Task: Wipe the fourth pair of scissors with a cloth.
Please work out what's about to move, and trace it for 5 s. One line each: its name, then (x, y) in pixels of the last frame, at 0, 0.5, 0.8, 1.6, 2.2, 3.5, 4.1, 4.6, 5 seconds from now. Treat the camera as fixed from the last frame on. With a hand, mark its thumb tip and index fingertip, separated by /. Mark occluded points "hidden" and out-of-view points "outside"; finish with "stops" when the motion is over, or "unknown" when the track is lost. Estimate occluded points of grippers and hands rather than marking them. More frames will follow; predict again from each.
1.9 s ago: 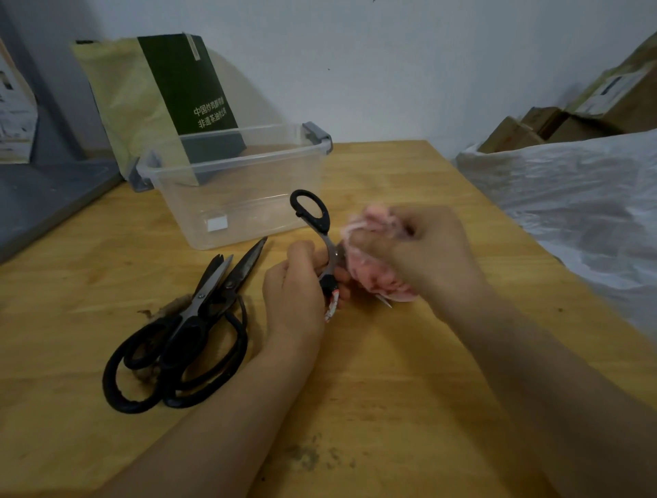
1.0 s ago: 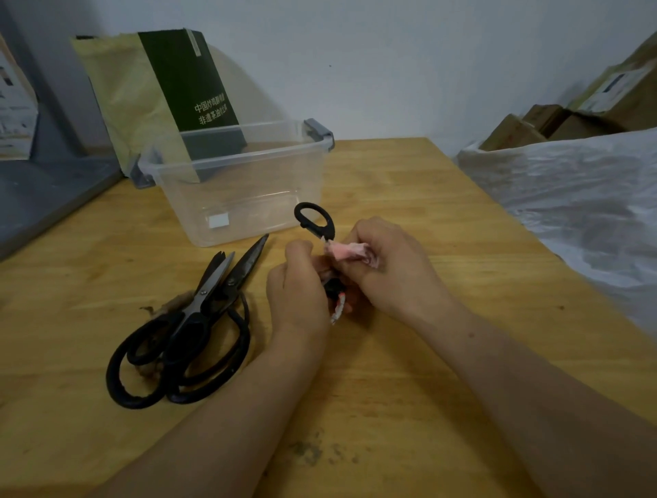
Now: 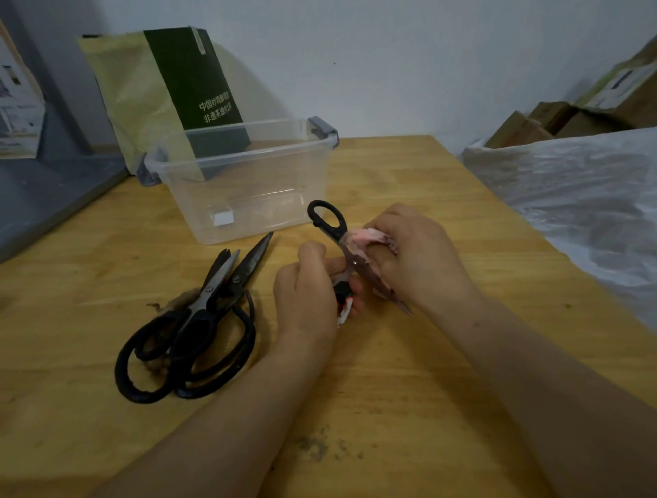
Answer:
small black-handled scissors with red-white wrap: (352, 261) (361, 269) (356, 271) (359, 271) (356, 278) (348, 259) stops
pink cloth: (370, 244) (378, 257) (369, 259) (371, 255) (375, 268) (378, 286) (385, 274) stops
left hand: (320, 244)/(362, 271) (323, 239)/(365, 274) (325, 241)/(362, 279) (328, 235)/(371, 275) (327, 240)/(372, 280) (320, 235)/(365, 271) (356, 277)/(368, 266) (354, 276)/(367, 259) (352, 274)/(363, 261)
right hand: (366, 235)/(361, 236) (364, 251)/(360, 270) (357, 258)/(350, 264) (353, 248)/(350, 265) (369, 273)/(351, 279) (350, 277)/(346, 276) (358, 238)/(357, 237) (349, 238)/(350, 243) (348, 243)/(346, 244)

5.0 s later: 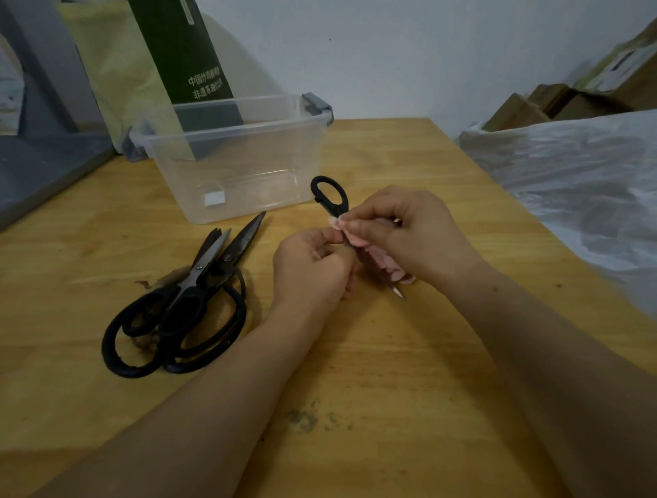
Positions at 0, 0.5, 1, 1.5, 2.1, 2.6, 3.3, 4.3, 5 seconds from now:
small black-handled scissors with red-white wrap: (346, 239) (339, 225) (325, 198) (349, 227) (360, 229) (342, 216) (353, 203) (361, 219) (353, 222)
pink cloth: (378, 255) (376, 234) (353, 237) (374, 215) (395, 211) (377, 222) (372, 262) (392, 270) (387, 272)
left hand: (346, 253)/(357, 240) (328, 233)/(344, 222) (334, 231)/(355, 228) (344, 232)/(361, 228) (353, 235)/(369, 230) (334, 228)/(345, 211) (330, 245)/(369, 227) (357, 230)/(362, 217) (344, 237)/(351, 208)
right hand: (342, 220)/(339, 221) (373, 205)/(363, 204) (338, 220)/(348, 215) (362, 202)/(386, 195) (386, 200)/(414, 188) (369, 189)/(364, 205) (333, 225)/(342, 241) (358, 238)/(366, 255) (353, 244)/(351, 249)

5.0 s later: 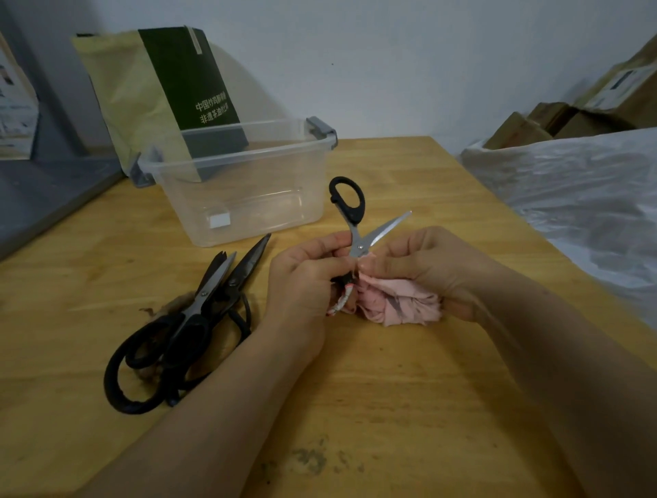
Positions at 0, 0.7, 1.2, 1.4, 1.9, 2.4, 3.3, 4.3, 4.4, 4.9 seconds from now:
small black-handled scissors with red-white wrap: (359, 246) (359, 238) (310, 218) (335, 220) (349, 228) (343, 236) (357, 249) (344, 209) (341, 209) (347, 242)
pink cloth: (395, 298) (385, 294) (408, 312) (396, 273) (408, 281) (400, 210) (390, 236) (409, 308) (410, 308) (452, 266)
left hand: (350, 261)/(357, 233) (350, 258)/(357, 231) (308, 236)/(308, 208) (331, 238)/(336, 208) (346, 240)/(349, 219) (341, 240)/(349, 233) (357, 265)/(368, 249) (296, 219)/(320, 222) (327, 225)/(334, 223) (347, 259)/(350, 250)
right hand: (360, 270)/(357, 274) (354, 255)/(353, 266) (374, 299)/(377, 297) (373, 228)/(367, 252) (384, 259)/(378, 250) (392, 187)/(383, 184) (376, 209)/(388, 220) (374, 235)/(367, 238) (373, 239)/(365, 238) (434, 189)/(434, 195)

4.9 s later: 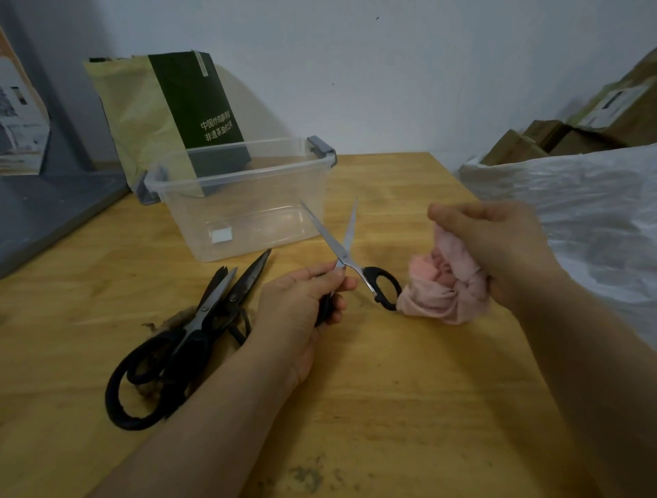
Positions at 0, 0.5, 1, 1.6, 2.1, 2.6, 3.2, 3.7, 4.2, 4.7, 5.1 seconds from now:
small black-handled scissors with red-white wrap: (345, 259) (341, 257) (334, 264) (336, 268) (340, 272) (346, 272) (346, 245) (348, 247) (350, 243) (357, 258) (352, 254)
pink cloth: (447, 282) (367, 288) (361, 279) (365, 276) (372, 298) (377, 301) (348, 262) (380, 295) (376, 291) (375, 276) (408, 273)
left hand: (345, 275)/(347, 266) (332, 267)/(348, 274) (317, 264)/(344, 277) (315, 265)/(344, 283) (334, 272)/(343, 279) (336, 277)/(352, 284) (342, 268)/(359, 292) (338, 265)/(356, 288) (339, 262)/(359, 285) (347, 262)/(366, 286) (337, 259)/(357, 278)
right hand: (428, 208)/(429, 214) (344, 257)/(341, 261) (340, 269)/(335, 270) (335, 272)/(336, 271) (347, 282)/(348, 285) (352, 290)/(351, 284) (340, 242)/(353, 247) (344, 251)/(352, 260) (343, 246)/(352, 252) (356, 225)/(365, 243) (384, 216)/(382, 230)

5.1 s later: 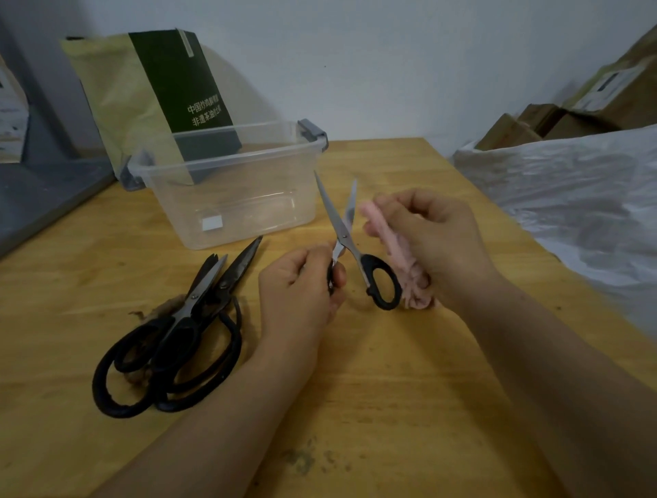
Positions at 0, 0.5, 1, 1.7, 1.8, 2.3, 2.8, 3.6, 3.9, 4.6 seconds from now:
small black-handled scissors with red-white wrap: (344, 238) (345, 239) (359, 257) (377, 271) (378, 278) (373, 283) (368, 279) (353, 261) (336, 241) (349, 255)
pink cloth: (400, 257) (408, 262) (408, 283) (409, 266) (436, 261) (384, 278) (359, 256) (415, 256) (369, 274) (372, 274)
left hand: (328, 243)/(348, 262) (329, 243)/(352, 254) (369, 266)/(372, 277) (390, 274)/(375, 303) (392, 279)/(376, 308) (371, 279)/(363, 303) (379, 276)/(374, 300) (344, 267)/(367, 280) (339, 260)/(351, 274) (340, 259)/(354, 282)
right hand: (376, 199)/(374, 214) (380, 204)/(376, 230) (360, 243)/(356, 258) (403, 204)/(390, 227) (445, 183)/(422, 203) (337, 263)/(342, 253) (332, 227)/(332, 226) (373, 200)/(373, 198) (342, 259)/(347, 252) (350, 234)/(362, 239)

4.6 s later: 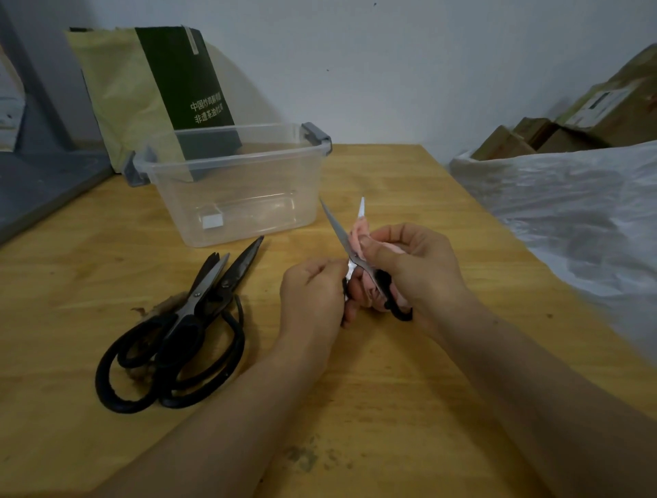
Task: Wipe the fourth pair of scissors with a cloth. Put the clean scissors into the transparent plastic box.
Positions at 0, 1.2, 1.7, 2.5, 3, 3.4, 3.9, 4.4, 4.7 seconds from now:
small black-handled scissors with red-white wrap: (355, 259) (282, 226) (133, 265) (89, 208) (201, 44) (230, 163) (242, 208) stops
pink cloth: (370, 277) (349, 303) (369, 325) (386, 305) stops
small black-handled silver scissors: (189, 306) (189, 306) (189, 306) (136, 219) (209, 62) (232, 171) (244, 216) stops
large all-black iron scissors: (163, 358) (163, 358) (163, 358) (163, 358) (163, 358) (163, 358) (163, 358) (167, 319) (179, 326)
left hand: (342, 262)/(356, 285) (299, 211)/(317, 231) (163, 280)/(160, 286) (126, 194)/(162, 218) (129, 120)/(120, 93) (215, 182)/(163, 131) (184, 179)/(140, 120) (189, 345)/(149, 338) (136, 341)/(120, 334)
right hand: (353, 238)/(365, 243) (320, 212)/(301, 244) (247, 249)/(268, 279) (143, 198)/(134, 239) (239, 81)/(236, 57) (248, 162)/(235, 163) (242, 153)/(239, 146) (218, 306)/(236, 307) (247, 310)/(241, 313)

